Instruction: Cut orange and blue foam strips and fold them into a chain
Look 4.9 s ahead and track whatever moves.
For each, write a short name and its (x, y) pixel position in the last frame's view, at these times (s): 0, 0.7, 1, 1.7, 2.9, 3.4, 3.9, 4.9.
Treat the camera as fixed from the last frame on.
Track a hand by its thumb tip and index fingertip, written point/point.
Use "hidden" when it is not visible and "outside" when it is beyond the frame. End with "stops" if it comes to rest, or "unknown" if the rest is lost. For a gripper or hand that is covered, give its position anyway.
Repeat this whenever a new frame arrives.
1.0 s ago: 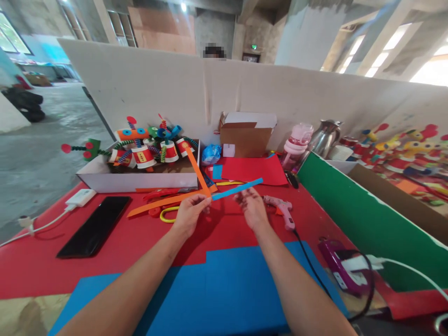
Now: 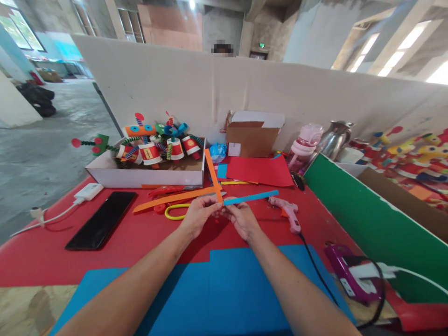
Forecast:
joined orange and blue foam strips: (222, 203) (220, 201) (219, 202) (224, 198) (223, 201) (227, 200) (230, 197) (220, 201)
left hand: (226, 204)/(222, 206) (225, 204)/(220, 206) (224, 204)/(221, 205) (224, 204)/(221, 201) (222, 202)/(218, 203) (209, 190)/(204, 192) (212, 190)/(210, 192) (223, 202)/(219, 205)

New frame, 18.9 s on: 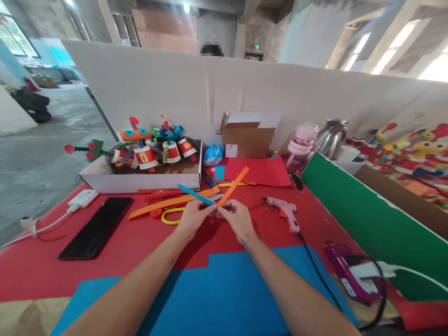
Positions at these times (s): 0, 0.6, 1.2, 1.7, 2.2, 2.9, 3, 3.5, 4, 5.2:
left hand: (220, 206)/(218, 205) (218, 205)/(215, 208) (195, 188)/(191, 191) (219, 202)/(216, 203) (220, 204)/(217, 208) (219, 204)/(217, 206) (221, 205)/(218, 207) (220, 207)/(218, 207) (219, 206)/(215, 205) (206, 193)/(202, 199)

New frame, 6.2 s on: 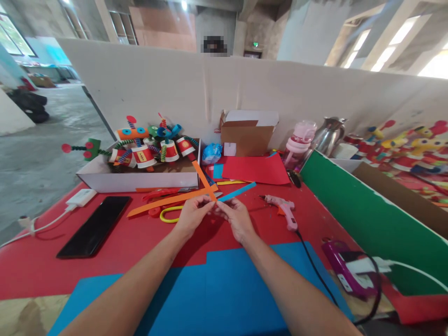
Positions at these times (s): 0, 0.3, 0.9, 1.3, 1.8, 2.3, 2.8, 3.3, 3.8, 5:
left hand: (218, 202)/(216, 206) (219, 203)/(217, 205) (218, 203)/(216, 205) (220, 204)/(216, 205) (217, 203)/(215, 203) (217, 202)/(212, 201) (216, 201)/(211, 204) (209, 193)/(205, 199) (216, 201)/(213, 204) (217, 202)/(214, 204)

